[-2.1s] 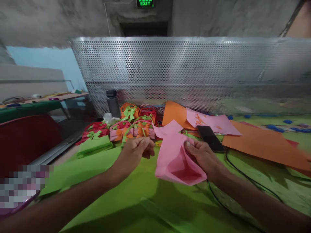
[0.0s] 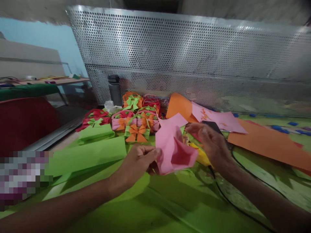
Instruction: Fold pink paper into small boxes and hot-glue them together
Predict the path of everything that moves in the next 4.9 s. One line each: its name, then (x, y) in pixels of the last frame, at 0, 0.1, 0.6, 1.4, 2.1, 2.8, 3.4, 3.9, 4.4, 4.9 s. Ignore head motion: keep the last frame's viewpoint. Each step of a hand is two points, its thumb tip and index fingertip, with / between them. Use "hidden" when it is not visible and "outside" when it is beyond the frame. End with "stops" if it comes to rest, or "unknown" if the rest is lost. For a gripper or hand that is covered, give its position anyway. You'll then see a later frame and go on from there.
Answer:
folded pink paper box: (174, 150) (168, 143) (171, 151) (173, 155) (173, 156) (172, 156) (172, 156) (171, 152) (173, 155) (174, 157)
left hand: (163, 150)/(162, 166) (161, 147)/(162, 161) (168, 156)/(166, 173) (167, 165)/(158, 178) (165, 172)/(168, 179) (165, 167)/(156, 175) (165, 168)/(165, 178) (168, 160)/(164, 165) (168, 161)/(162, 168) (171, 166)/(172, 171)
right hand: (200, 131)/(191, 132) (204, 136)/(195, 131) (168, 177)/(177, 179) (171, 176)/(174, 186) (176, 174)/(173, 182) (174, 175)/(172, 183) (180, 180)/(171, 183) (181, 184)/(173, 183) (184, 188)/(173, 184) (174, 187)/(168, 186)

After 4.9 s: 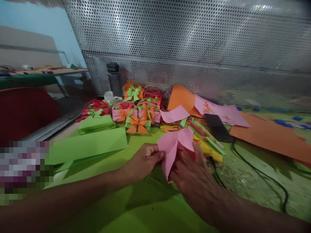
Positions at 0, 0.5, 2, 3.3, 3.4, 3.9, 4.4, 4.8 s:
folded pink paper box: (174, 148) (174, 151) (177, 152) (179, 150) (179, 149) (176, 149) (171, 160) (174, 161)
left hand: (172, 156)/(173, 161) (164, 161)/(170, 166) (153, 165)/(171, 171) (172, 176)/(182, 171) (171, 174)/(181, 171) (162, 158)/(161, 169) unknown
right hand: (174, 176)/(168, 175) (173, 176)/(166, 173) (179, 169)/(170, 170) (176, 168)/(168, 165) (176, 168)/(167, 164) (166, 171)/(163, 162) (181, 154)/(170, 134) (183, 161)/(179, 160)

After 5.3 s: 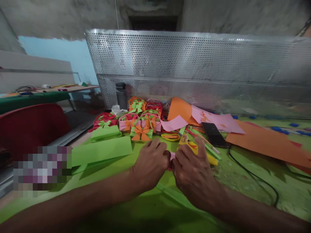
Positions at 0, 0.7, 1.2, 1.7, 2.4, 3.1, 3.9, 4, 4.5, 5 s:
folded pink paper box: (172, 157) (170, 156) (171, 158) (172, 157) (171, 159) (171, 159) (172, 160) (172, 163) (164, 137) (170, 149)
left hand: (167, 154)/(164, 160) (169, 156)/(169, 161) (164, 154)/(167, 157) (168, 156)/(169, 157) (167, 154)/(167, 157) (166, 153)/(165, 158) (163, 155)/(165, 159) (163, 154)/(164, 159) (157, 142)/(144, 147) (162, 154)/(154, 156)
right hand: (176, 162)/(175, 164) (177, 160)/(176, 164) (177, 161)/(178, 165) (179, 161)/(177, 164) (177, 162)/(176, 167) (182, 164)/(178, 165) (181, 164)/(180, 165) (180, 163)/(179, 164) (185, 153)/(190, 127) (181, 144)/(178, 151)

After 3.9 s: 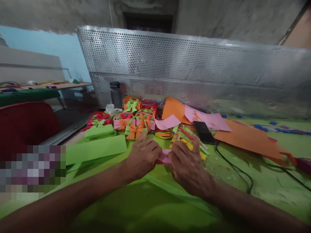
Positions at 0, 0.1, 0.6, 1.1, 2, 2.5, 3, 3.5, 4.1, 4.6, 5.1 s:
folded pink paper box: (164, 157) (164, 159) (157, 136) (162, 146) (165, 146) (164, 146) (162, 147) (164, 147) (161, 148) (162, 149) (161, 150)
left hand: (156, 152)/(158, 156) (156, 152)/(157, 156) (150, 141)/(138, 146) (155, 151)/(147, 154) (162, 162)/(162, 154) (168, 164)/(167, 166) (168, 163)/(167, 172) (171, 163)/(166, 172) (168, 163)/(168, 171) (167, 163)/(166, 168) (164, 163)/(167, 170)
right hand: (172, 160)/(172, 161) (171, 160)/(171, 160) (175, 150)/(180, 126) (172, 142)/(169, 148) (172, 150)/(179, 160) (172, 149)/(182, 158) (172, 150)/(177, 159) (174, 150)/(175, 154) (169, 157)/(172, 161) (170, 160)/(170, 163) (171, 162)/(173, 168)

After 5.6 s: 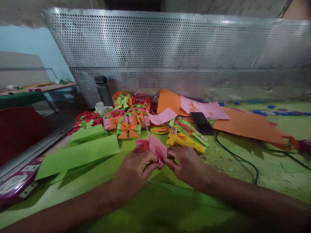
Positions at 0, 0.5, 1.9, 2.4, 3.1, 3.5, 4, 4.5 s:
folded pink paper box: (155, 148) (153, 149) (153, 157) (152, 157) (156, 162) (153, 151) (152, 144) (155, 143)
left hand: (158, 161)/(160, 165) (156, 161)/(162, 161) (157, 160)/(159, 148) (152, 160)/(155, 169) (152, 156)/(154, 165) (149, 153)/(150, 146) (145, 147)/(143, 141) (160, 164)/(155, 142)
right hand: (165, 160)/(168, 165) (164, 162)/(165, 168) (170, 164)/(164, 165) (164, 163)/(163, 168) (158, 160)/(161, 165) (165, 148)/(165, 158) (169, 149)/(165, 154) (169, 151)/(163, 152)

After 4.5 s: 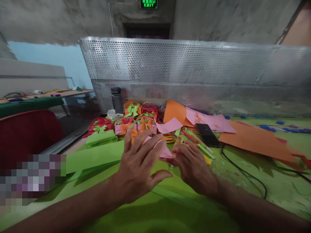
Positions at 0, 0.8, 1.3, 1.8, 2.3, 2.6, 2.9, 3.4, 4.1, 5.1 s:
folded pink paper box: (164, 150) (159, 151) (166, 163) (165, 150) (162, 147) (162, 148) (160, 147) (158, 149) (162, 149) (162, 151)
left hand: (169, 169)/(166, 148) (162, 163)/(165, 167) (161, 164)/(164, 170) (157, 158)/(164, 154) (159, 154)/(161, 154) (161, 158)/(161, 157) (171, 164)/(168, 156) (173, 164)/(171, 160) (171, 162)/(168, 157) (174, 166)/(172, 166)
right hand: (177, 159)/(171, 159) (176, 164)/(166, 162) (168, 164)/(167, 169) (175, 153)/(174, 162) (179, 154)/(173, 150) (180, 154)/(173, 150) (177, 156)/(172, 154) (175, 160)/(168, 157) (176, 159)/(176, 169) (172, 162)/(174, 170)

